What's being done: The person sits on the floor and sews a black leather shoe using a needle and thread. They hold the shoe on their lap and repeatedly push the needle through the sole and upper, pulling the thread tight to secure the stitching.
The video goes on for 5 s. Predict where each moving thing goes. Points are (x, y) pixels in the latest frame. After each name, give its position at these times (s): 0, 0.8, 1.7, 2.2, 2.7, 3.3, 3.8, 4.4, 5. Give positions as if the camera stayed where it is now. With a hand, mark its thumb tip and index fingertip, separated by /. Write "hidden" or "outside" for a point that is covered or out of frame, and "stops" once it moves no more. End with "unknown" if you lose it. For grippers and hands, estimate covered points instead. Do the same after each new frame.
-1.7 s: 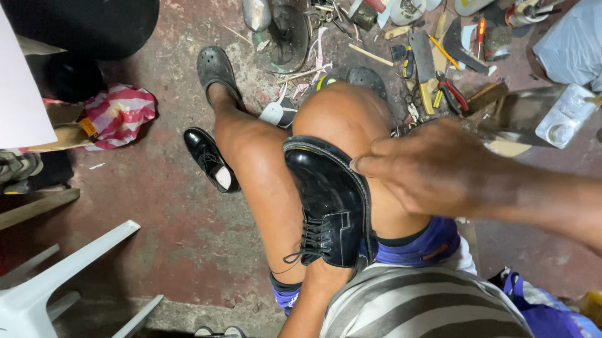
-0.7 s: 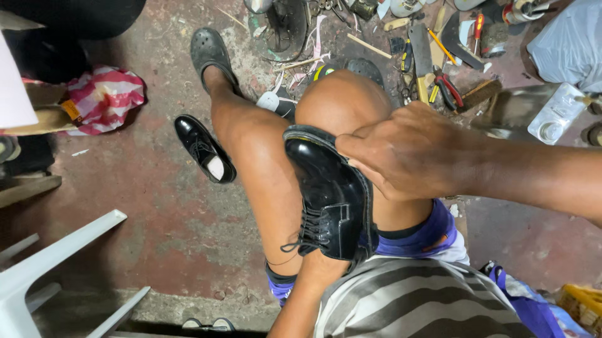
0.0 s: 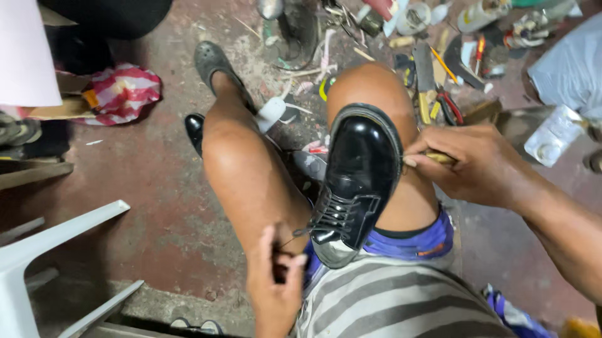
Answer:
black leather lace-up shoe: (356, 186) (358, 179) (344, 190) (340, 189) (343, 188) (337, 190) (339, 180) (351, 180) (350, 182)
wooden-handled stitching awl: (435, 158) (455, 159) (431, 176) (408, 174) (407, 172) (478, 155) (456, 184) (512, 209) (493, 195)
black sewing thread: (403, 169) (271, 244) (400, 197) (391, 199) (398, 194) (416, 165) (422, 180) (461, 193) (442, 165)
left hand: (291, 260)/(266, 235) (347, 231)/(352, 224) (351, 208)/(352, 191) (347, 199)/(348, 185) (347, 201)/(349, 188) (300, 250)/(307, 236) (411, 196)/(408, 185) (422, 205)/(435, 160) (430, 212)/(425, 149)
right hand: (412, 166)/(416, 158) (428, 165)/(423, 154) (422, 180)/(415, 173) (410, 180)/(410, 174) (400, 181)/(428, 179) (441, 158)/(485, 156) (421, 195)/(459, 188) (478, 228)/(484, 219) (528, 148)/(525, 129)

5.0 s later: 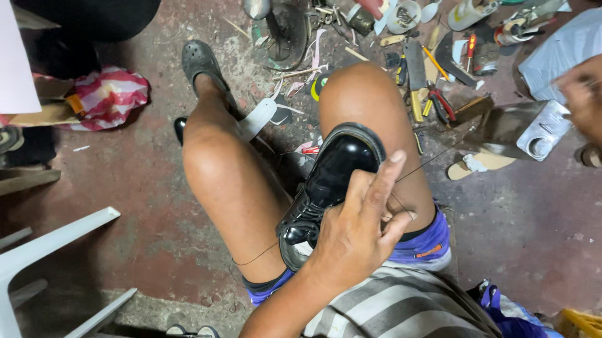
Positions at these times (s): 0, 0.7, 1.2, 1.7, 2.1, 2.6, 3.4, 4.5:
black leather lace-up shoe: (329, 188) (336, 194) (333, 199) (326, 192) (336, 191) (327, 190) (325, 190) (346, 198)
wooden-handled stitching awl: (473, 193) (450, 178) (412, 182) (410, 173) (417, 192) (408, 182) (369, 185) hidden
black sewing thread: (423, 164) (412, 168) (400, 169) (394, 162) (401, 168) (389, 184) (366, 188) hidden
left hand: (410, 215)/(397, 153) (283, 250)/(268, 226) (239, 278)/(239, 304) (277, 261)/(280, 246) (294, 235)/(295, 225) (289, 233)/(290, 230) (313, 234)/(314, 233) (355, 232)/(359, 212)
right hand: (511, 141)/(507, 122) (448, 180)/(430, 151) (364, 199)/(392, 151) (363, 192)/(394, 141) (381, 214)/(399, 138) (379, 201)/(392, 169) (338, 173)/(359, 178) (440, 152)/(430, 159)

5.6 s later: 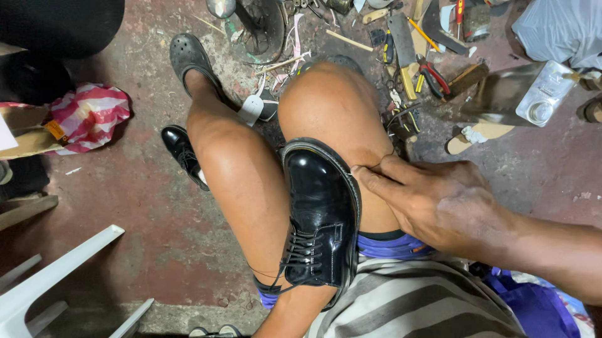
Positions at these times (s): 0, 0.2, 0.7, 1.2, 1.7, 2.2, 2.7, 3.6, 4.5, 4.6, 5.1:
black leather lace-up shoe: (320, 218) (323, 216) (322, 226) (320, 222) (297, 247) (319, 234) (338, 227) (326, 230) (331, 220) (333, 217) (325, 228)
wooden-handled stitching awl: (367, 171) (363, 169) (359, 181) (334, 176) (373, 196) (417, 218) (434, 210) (433, 226) (419, 211) (416, 205) (401, 216)
black sewing thread: (388, 156) hidden hidden hidden hidden hidden (390, 209) hidden hidden hidden hidden
left hand: (346, 229)/(346, 214) (346, 230)/(346, 216) (344, 227)/(345, 215) (344, 226)/(345, 216) (336, 208)/(337, 201) (297, 206)/(300, 201) (275, 277)/(284, 269) (331, 250)/(337, 234) (333, 237)/(341, 222) (333, 237)/(341, 222) (349, 220)/(358, 204)
right hand: (394, 201)/(361, 170) (389, 196)/(353, 166) (370, 183)/(352, 174) (345, 179)/(344, 174) (331, 219)/(330, 207) (410, 227)/(407, 218) (410, 213)/(405, 202) (422, 229)/(414, 220) (424, 216)/(417, 207) (425, 215)/(419, 207) (417, 227)/(410, 219)

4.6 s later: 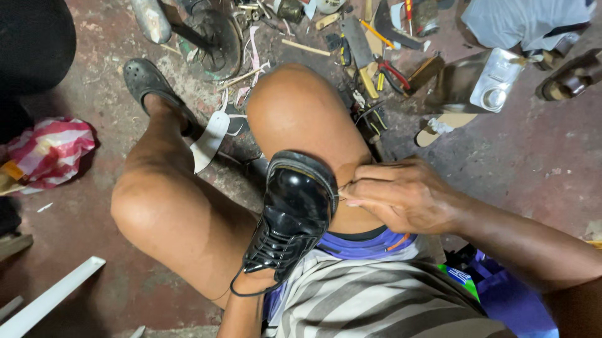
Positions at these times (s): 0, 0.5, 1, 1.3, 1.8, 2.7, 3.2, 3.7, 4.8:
black leather lace-up shoe: (292, 218) (281, 230) (284, 221) (290, 212) (293, 220) (301, 209) (275, 223) (274, 226) (291, 218)
wooden-handled stitching awl: (348, 195) (335, 208) (332, 198) (347, 186) (424, 154) (389, 208) (413, 199) hidden (365, 192)
black sewing thread: hidden hidden (364, 169) (364, 173) (362, 177) (351, 199) (364, 217) (376, 174) (347, 175)
left hand: (294, 237)/(300, 222) (304, 219)/(312, 202) (293, 238)/(298, 221) (294, 238)/(298, 221) (259, 291)/(263, 266) (323, 213)/(319, 207) (359, 231)/(341, 188) (372, 238)/(335, 189) (228, 308)/(229, 335)
right hand: (357, 203)/(350, 197) (352, 217)/(343, 209) (351, 216)/(344, 202) (344, 199)/(368, 185) (384, 164)/(429, 159) (349, 224)/(352, 194) (384, 213)/(382, 202) (439, 149)/(434, 131) (324, 210)/(338, 165)

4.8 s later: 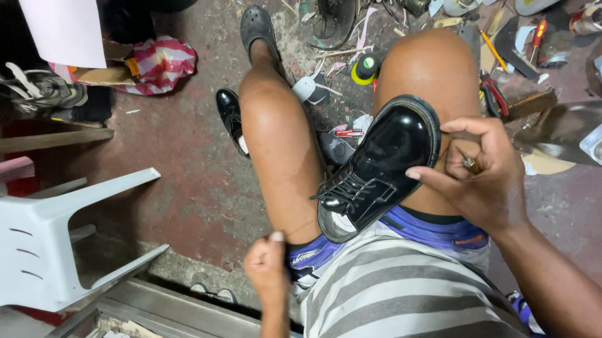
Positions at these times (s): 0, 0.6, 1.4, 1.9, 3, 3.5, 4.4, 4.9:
black leather lace-up shoe: (378, 169) (379, 172) (361, 174) (361, 173) (367, 172) (372, 174) (380, 196) (377, 196)
wooden-handled stitching awl: (469, 163) (465, 172) (484, 180) (479, 169) hidden (495, 132) (504, 176) (467, 174)
black sewing thread: (446, 148) (449, 156) (445, 159) (436, 164) (463, 117) (458, 140) (451, 174) (478, 156)
left hand: (277, 239)/(271, 262) (326, 225)/(324, 218) (308, 212)/(300, 239) (310, 225)/(309, 222) (291, 222)/(290, 222) (356, 223)/(356, 205) (324, 213)/(370, 186) (324, 220)/(364, 195)
right hand: (416, 171)/(451, 129) (410, 176)/(448, 132) (443, 209)/(466, 122) (449, 174)/(455, 170) (444, 124)/(451, 134) (464, 129)/(460, 105) (486, 179)/(472, 154) (480, 199)/(461, 170)

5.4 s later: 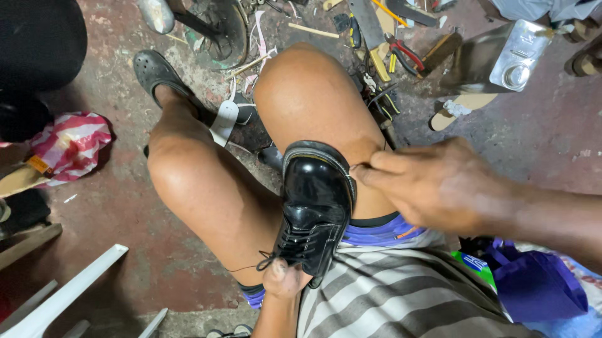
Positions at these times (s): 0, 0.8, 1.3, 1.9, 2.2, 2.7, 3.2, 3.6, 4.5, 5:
black leather lace-up shoe: (315, 210) (316, 217) (324, 211) (284, 225) (286, 222) (291, 225) (295, 226) (298, 224) (298, 228) (299, 223)
wooden-handled stitching awl: (365, 169) (356, 184) (384, 179) (391, 190) stops
black sewing thread: (384, 146) (247, 269) (240, 277) (358, 168) (370, 168) stops
left hand: (275, 264)/(306, 214) (296, 275)/(314, 224) (289, 301)/(291, 281) (256, 289)/(254, 289) (216, 289)/(216, 288) (270, 263)/(256, 255) (246, 276)/(235, 255) (261, 246)/(255, 241) (263, 265)/(262, 250) (260, 255)/(253, 248)
right hand: (397, 199)/(362, 169) (365, 183)/(360, 178) (371, 184)/(368, 176) (291, 299)/(276, 273) (286, 272)/(279, 263) (283, 270)/(279, 252) (290, 248)/(281, 235) (287, 238)/(279, 230) (292, 220)/(277, 219) (291, 225)/(277, 221)

